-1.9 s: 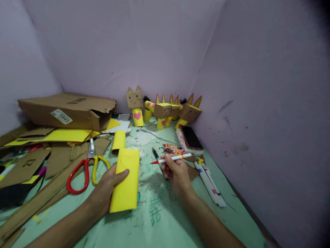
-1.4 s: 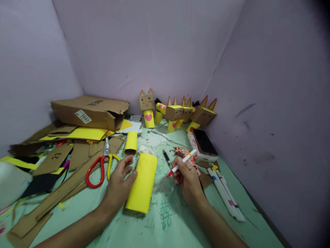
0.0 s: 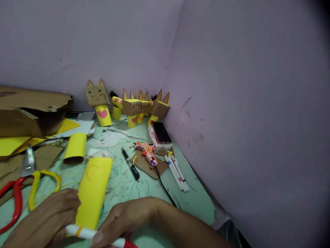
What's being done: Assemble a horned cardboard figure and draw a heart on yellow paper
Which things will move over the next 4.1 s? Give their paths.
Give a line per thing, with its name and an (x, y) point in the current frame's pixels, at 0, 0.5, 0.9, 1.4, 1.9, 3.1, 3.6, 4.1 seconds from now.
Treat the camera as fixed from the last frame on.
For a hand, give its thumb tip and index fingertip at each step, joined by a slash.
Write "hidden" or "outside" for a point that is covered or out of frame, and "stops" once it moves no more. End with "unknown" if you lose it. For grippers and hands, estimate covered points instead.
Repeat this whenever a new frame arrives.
large flattened yellow paper tube: (94, 192) (94, 192) (94, 192) (94, 192) (94, 192) (94, 203) (95, 203) (98, 208)
white dual-tip marker: (102, 238) (106, 230) (115, 203) (126, 171) (126, 170) (130, 168) (134, 161) (123, 177)
small white marker cap: (73, 230) (75, 224) (60, 207) (64, 193) (41, 201) hidden hidden hidden
right hand: outside outside (103, 203)/(115, 219) (120, 171)/(117, 181) (121, 168)/(119, 176) (127, 165)/(131, 149) (129, 164)/(127, 161) (113, 181)/(109, 177)

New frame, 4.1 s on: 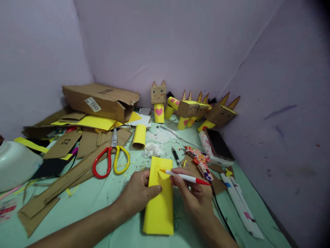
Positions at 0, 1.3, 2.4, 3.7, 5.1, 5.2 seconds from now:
white dual-tip marker: (186, 178) (184, 177) (192, 168) (182, 179) (179, 175) (192, 173)
small white marker cap: hidden hidden (141, 171) (157, 179) (180, 196) (196, 196)
left hand: (165, 188)/(166, 181) (167, 188)/(165, 181) (142, 178)/(149, 159) (160, 176)/(159, 184) (163, 187)/(164, 180) (164, 186)/(163, 180)
right hand: (175, 177)/(172, 172) (173, 177)/(168, 173) (189, 166)/(183, 165) (175, 178)/(169, 175) (179, 167)/(171, 176) (189, 163)/(178, 161)

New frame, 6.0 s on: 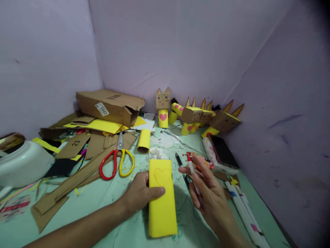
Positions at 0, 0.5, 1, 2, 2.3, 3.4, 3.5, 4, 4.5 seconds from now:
white dual-tip marker: (194, 178) (206, 182) (191, 189) (196, 182) (191, 182) (190, 182) stops
small white marker cap: (218, 191) (232, 183) (213, 195) (217, 189) (213, 185) (211, 190) (210, 189) (209, 192) (210, 192)
right hand: (193, 173)/(191, 159) (201, 175)/(186, 177) (180, 184)/(175, 181) (182, 178)/(178, 178) (181, 177)/(177, 178) (178, 179)/(173, 177) stops

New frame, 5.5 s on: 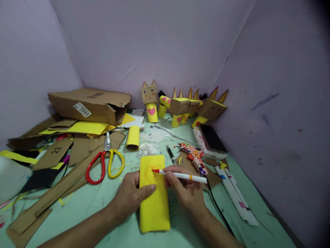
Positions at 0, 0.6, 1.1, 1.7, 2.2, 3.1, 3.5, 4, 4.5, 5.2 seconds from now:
large flattened yellow paper tube: (154, 194) (154, 194) (154, 194) (154, 193) (154, 193) (155, 193) (154, 194) (155, 194) (154, 193) (140, 205)
small white marker cap: (200, 179) (198, 184) (200, 182) (204, 184) (200, 185) (203, 182) (203, 182) (201, 181) (197, 182) (207, 175)
left hand: (160, 186)/(159, 183) (160, 185)/(159, 182) (160, 187)/(159, 183) (161, 186)/(160, 182) (160, 186)/(159, 182) (160, 187)/(160, 183) (161, 187)/(160, 183) (161, 187)/(160, 182) (160, 186)/(160, 182) (149, 195)/(157, 188)
right hand: (167, 173)/(161, 172) (166, 174)/(160, 173) (167, 173)/(161, 171) (170, 171)/(165, 170) (167, 172)/(162, 171) (169, 171)/(164, 170) (168, 171)/(163, 170) (167, 171)/(161, 169) (165, 172)/(160, 171) (175, 176)/(174, 174)

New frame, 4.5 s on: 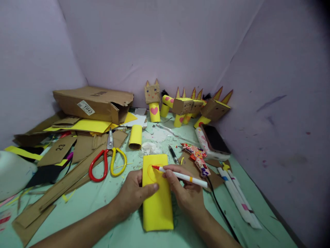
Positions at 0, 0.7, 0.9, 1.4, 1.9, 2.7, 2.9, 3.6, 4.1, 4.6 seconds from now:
large flattened yellow paper tube: (157, 193) (143, 204) (141, 206) (141, 211) (139, 213) (136, 217) (145, 204) (152, 189) stops
white dual-tip marker: (180, 176) (188, 175) (189, 173) (185, 176) (184, 176) (181, 180) (195, 164) (182, 175) (185, 174) (182, 177)
small white marker cap: (201, 183) (211, 176) (210, 170) (205, 172) (204, 171) (198, 167) (218, 165) (202, 183) (206, 180) (203, 180)
left hand: (163, 186)/(162, 182) (152, 194)/(160, 187) (150, 197)/(160, 189) (148, 204)/(158, 198) (146, 207)/(155, 202) (143, 211)/(155, 204) (151, 195)/(159, 188) (159, 178)/(157, 174) stops
right hand: (168, 171)/(163, 170) (178, 176)/(177, 174) (179, 176)/(178, 175) (176, 179)/(175, 178) (177, 180)/(175, 179) (174, 183)/(173, 183) (190, 166)/(187, 163) (173, 172)/(169, 171) (175, 171)/(171, 173) (174, 172)/(171, 176)

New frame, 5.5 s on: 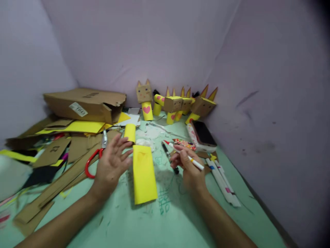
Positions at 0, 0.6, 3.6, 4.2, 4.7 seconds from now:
large flattened yellow paper tube: (144, 174) (141, 175) (134, 174) stops
white dual-tip marker: (184, 155) (150, 185) (151, 177) stops
small white marker cap: (199, 165) (154, 205) (152, 196) stops
left hand: (134, 160)/(124, 138) (113, 147)/(114, 146) (136, 166)/(137, 159) (137, 166)/(139, 162) (137, 165)/(138, 162)
right hand: (180, 154)/(173, 149) (154, 195)/(140, 178) (143, 197)/(145, 171) stops

